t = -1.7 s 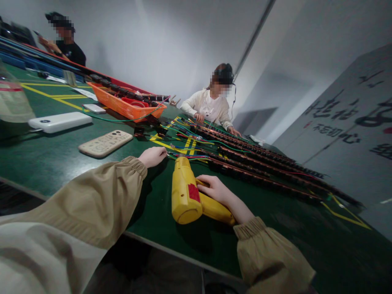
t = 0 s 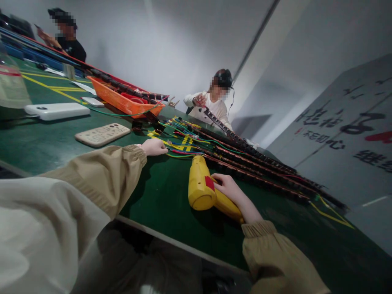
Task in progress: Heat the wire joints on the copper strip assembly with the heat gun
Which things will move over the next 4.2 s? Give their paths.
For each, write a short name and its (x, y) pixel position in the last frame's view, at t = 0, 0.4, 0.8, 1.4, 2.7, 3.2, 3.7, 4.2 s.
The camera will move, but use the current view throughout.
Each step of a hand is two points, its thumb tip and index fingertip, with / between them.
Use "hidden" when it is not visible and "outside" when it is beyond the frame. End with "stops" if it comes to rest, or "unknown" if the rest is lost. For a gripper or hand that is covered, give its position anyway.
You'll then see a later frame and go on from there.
yellow heat gun: (206, 187) (203, 185) (179, 180) (163, 177) (204, 188) (197, 185) (176, 181) (161, 179)
colored wires of copper strip assembly: (179, 153) (180, 151) (183, 150) (179, 150) (180, 152) (179, 151) (172, 148) (177, 151)
left hand: (167, 150)/(160, 155) (170, 146)/(163, 151) (168, 141)/(165, 145) (166, 143)/(163, 147) (166, 146)/(163, 149) stops
right hand: (210, 182)/(207, 182) (202, 180)/(199, 179) (184, 173)/(182, 173) (177, 171)/(173, 169) (212, 184)/(208, 182) (207, 181)/(204, 181) (187, 177)/(185, 176) (175, 174)/(173, 173)

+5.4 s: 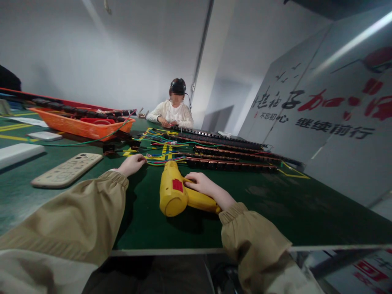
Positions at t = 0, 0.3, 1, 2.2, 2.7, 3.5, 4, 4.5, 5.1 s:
yellow heat gun: (178, 191) (189, 187) (193, 188) (170, 195) (171, 194) (169, 196) (166, 195) (165, 195) (168, 188)
colored wires of copper strip assembly: (159, 162) (161, 162) (161, 162) (165, 161) (166, 161) (167, 161) (168, 161) stops
left hand: (145, 161)/(146, 162) (146, 161)/(146, 163) (141, 162)/(147, 162) (146, 160)/(150, 160) (149, 161)/(150, 161) (151, 162)/(152, 161) (152, 164)/(155, 164) (156, 166)/(155, 164) (155, 154)/(153, 158)
right hand: (184, 184)/(182, 183) (195, 182)/(193, 182) (198, 182)/(196, 182) (174, 181)/(172, 180) unknown

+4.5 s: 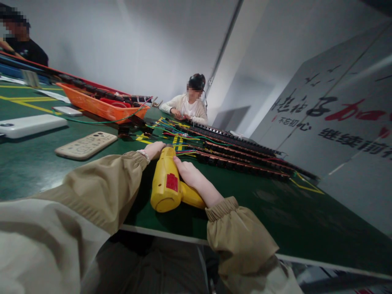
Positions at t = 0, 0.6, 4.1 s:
yellow heat gun: (171, 184) (174, 178) (181, 176)
colored wires of copper strip assembly: (180, 152) (180, 150) (171, 146)
left hand: (166, 154)/(165, 153) (167, 143)/(164, 147) (168, 143)/(167, 145)
right hand: (173, 156)/(173, 172) (177, 154)/(174, 166) (182, 154)/(179, 166)

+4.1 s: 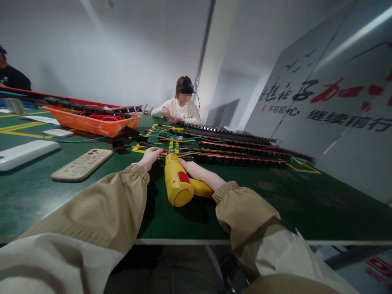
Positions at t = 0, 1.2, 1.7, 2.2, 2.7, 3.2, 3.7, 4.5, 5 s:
yellow heat gun: (182, 180) (197, 177) (191, 180) (176, 184) (174, 184) (190, 181) (198, 178) (191, 182) (186, 182)
colored wires of copper strip assembly: (167, 152) (172, 156) (171, 156) (177, 155) (175, 156) (171, 155) (172, 157) (172, 157) (177, 157)
right hand: (179, 158)/(178, 171) (196, 156)/(195, 168) (189, 158)/(187, 170) (172, 159)/(173, 169) (173, 160)/(173, 174) (188, 159)/(188, 172) (196, 157)/(196, 170) (194, 169)/(193, 178) unknown

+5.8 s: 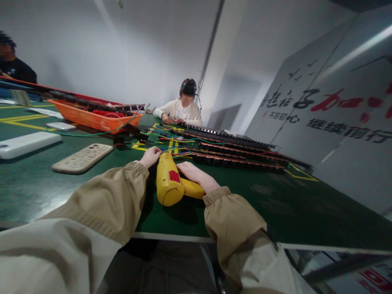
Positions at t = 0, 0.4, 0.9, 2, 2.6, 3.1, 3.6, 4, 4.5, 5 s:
yellow heat gun: (173, 180) (174, 181) (175, 181) (198, 179) (191, 179) (178, 179) (172, 182) (174, 182) (188, 178) (191, 177)
colored wires of copper strip assembly: (175, 154) (176, 155) (175, 155) (174, 154) (173, 155) (166, 153) (177, 155) (176, 154) (172, 154) (172, 154)
right hand: (177, 165)/(179, 174) (178, 169)/(178, 176) (182, 175)/(181, 175) (204, 174)/(202, 173) (198, 174)/(196, 173) (187, 173)/(185, 173) (180, 175)/(180, 175) (181, 175)/(181, 175) (195, 173)/(193, 172) (198, 172)/(196, 171)

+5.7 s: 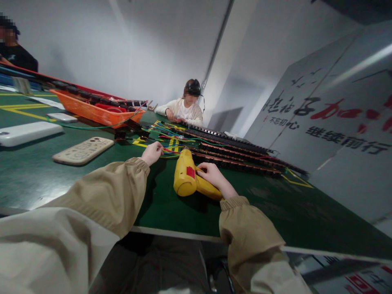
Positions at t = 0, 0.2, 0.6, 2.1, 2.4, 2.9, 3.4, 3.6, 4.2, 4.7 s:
yellow heat gun: (189, 176) (189, 176) (179, 178) (190, 177) (194, 178) (192, 179) (174, 180) (168, 179) (169, 180) (180, 180)
right hand: (197, 172)/(195, 171) (197, 172)/(194, 171) (187, 172)/(185, 172) (196, 173)/(195, 172) (200, 173)/(199, 173) (198, 174)/(196, 173) (181, 174)/(180, 174) (177, 174)/(176, 174) (177, 174)/(177, 174) (186, 174)/(184, 173)

